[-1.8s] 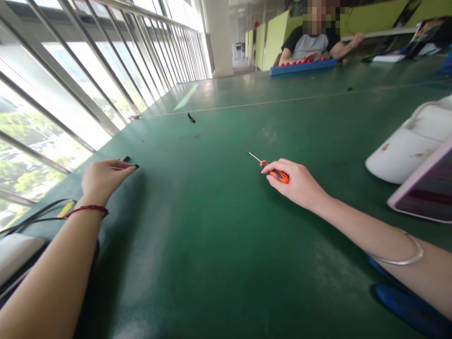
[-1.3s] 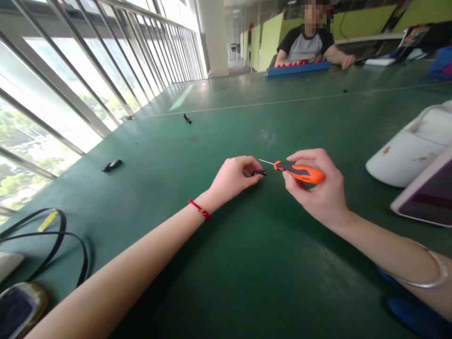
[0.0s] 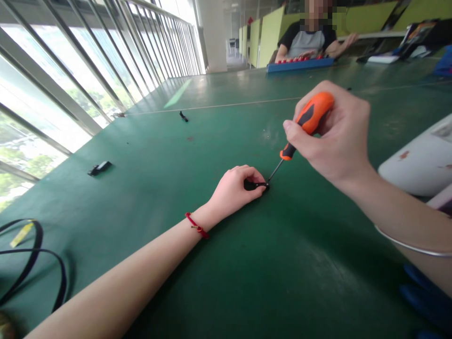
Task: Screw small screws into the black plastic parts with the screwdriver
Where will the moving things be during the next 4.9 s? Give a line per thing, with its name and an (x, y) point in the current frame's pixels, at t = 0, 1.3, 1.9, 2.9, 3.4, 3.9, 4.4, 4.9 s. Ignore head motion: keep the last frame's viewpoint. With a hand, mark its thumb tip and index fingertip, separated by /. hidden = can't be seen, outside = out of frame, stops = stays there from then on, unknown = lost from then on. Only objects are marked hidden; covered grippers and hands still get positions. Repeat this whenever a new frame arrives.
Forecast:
orange and black screwdriver: (297, 136) (296, 142) (294, 149) (296, 146) (296, 144) (298, 136) stops
right hand: (282, 126)/(302, 128) (288, 125)/(292, 125) (296, 112)/(294, 132) (287, 128)/(294, 133) (295, 134)/(289, 127) (292, 121)/(295, 126) (296, 117)/(299, 130) (290, 121)/(299, 131)

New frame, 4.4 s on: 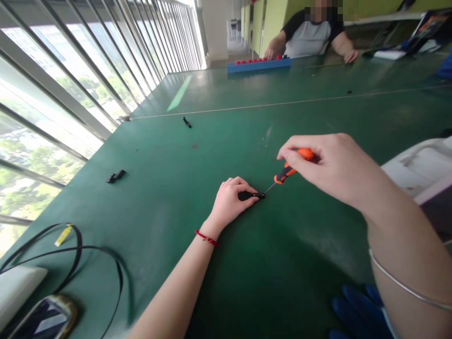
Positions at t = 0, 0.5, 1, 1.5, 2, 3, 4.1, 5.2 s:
right hand: (285, 157)/(288, 164) (281, 160)/(288, 165) (282, 165)/(279, 161) (275, 166)/(281, 170) (285, 160)/(283, 163) (285, 167)/(274, 156) unknown

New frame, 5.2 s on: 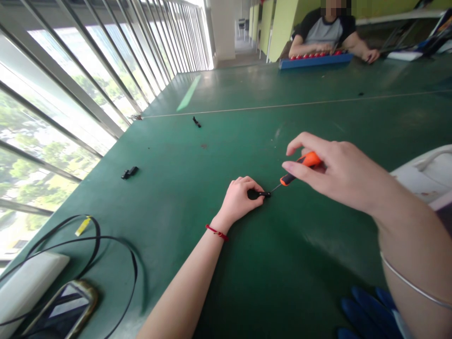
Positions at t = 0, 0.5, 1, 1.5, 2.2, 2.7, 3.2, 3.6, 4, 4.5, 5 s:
right hand: (288, 168)/(290, 161) (291, 170)/(290, 156) (290, 163)/(289, 162) (290, 165)/(292, 160) (288, 162)/(292, 168) (291, 172)/(289, 162) (291, 169)/(286, 167) (289, 162)/(289, 162) (288, 159)/(292, 170) (285, 164)/(283, 159) (283, 169)/(284, 166)

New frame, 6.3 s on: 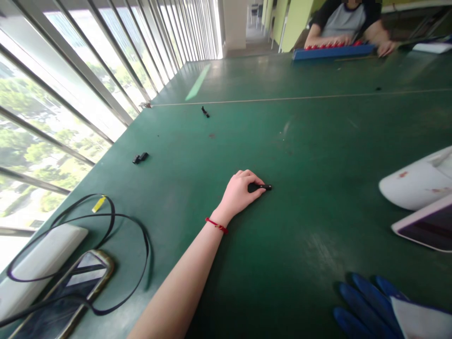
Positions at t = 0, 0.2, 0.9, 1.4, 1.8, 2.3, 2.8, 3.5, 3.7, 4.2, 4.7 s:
orange and black screwdriver: hidden hidden hidden hidden (289, 191) (294, 190) (294, 190) (293, 189) (293, 190) (301, 196) (297, 197)
left hand: (264, 189)/(263, 187) (264, 189)/(263, 188) (264, 189)/(264, 188) (264, 193)/(265, 188) (264, 189)/(263, 186) (266, 186)/(267, 183) (265, 187)/(266, 186) (265, 186)/(265, 186) (264, 184)/(265, 183) (266, 192)/(266, 190) (268, 197)/(267, 195)
right hand: (347, 336)/(335, 316) (347, 338)/(334, 316) (358, 328)/(329, 311) unknown

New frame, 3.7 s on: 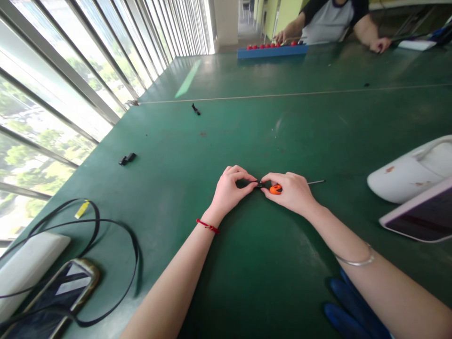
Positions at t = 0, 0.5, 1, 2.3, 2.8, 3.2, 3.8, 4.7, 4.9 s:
orange and black screwdriver: (285, 188) (292, 195) (289, 195) (291, 187) (288, 187) (289, 188) (289, 189) (298, 195) (296, 204)
small black plastic part: (259, 185) (260, 190) (259, 194) (219, 181) (134, 183) (136, 184) (137, 185) (248, 184) (247, 186)
left hand: (256, 183)/(256, 182) (258, 192)/(258, 190) (260, 197)/(259, 194) (219, 186)/(220, 185) (139, 188)/(132, 188) (134, 188)/(128, 187) (136, 189)/(130, 188) (249, 187)/(250, 185) (250, 189)/(251, 187)
right hand: (264, 189)/(262, 184) (269, 195)/(266, 187) (266, 196)/(263, 194) (279, 187)/(270, 186) (276, 189)/(269, 190) (276, 189)/(269, 190) (277, 190)/(269, 191) (293, 195)/(290, 195) (293, 204)/(292, 206)

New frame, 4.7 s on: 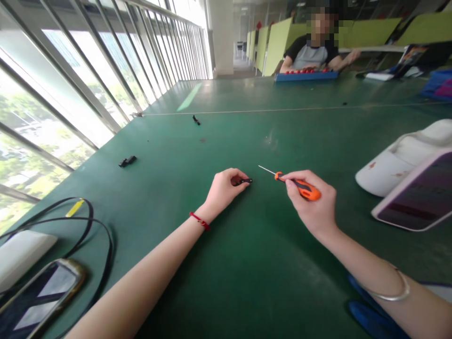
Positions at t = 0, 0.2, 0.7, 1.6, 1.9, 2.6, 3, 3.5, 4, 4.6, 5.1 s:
orange and black screwdriver: (292, 182) (291, 191) (293, 201) (291, 199) (292, 200) (290, 199) (291, 200) (292, 198) (293, 191) (290, 200) (293, 189)
right hand: (287, 182)/(284, 183) (288, 192)/(287, 193) (289, 202)/(287, 202) (288, 198)/(286, 200) (290, 199)/(287, 200) (289, 197)/(295, 182) (286, 197)/(289, 186) (288, 196)/(291, 186) (288, 200)/(300, 179) (287, 198)/(289, 187) (288, 200)/(299, 179)

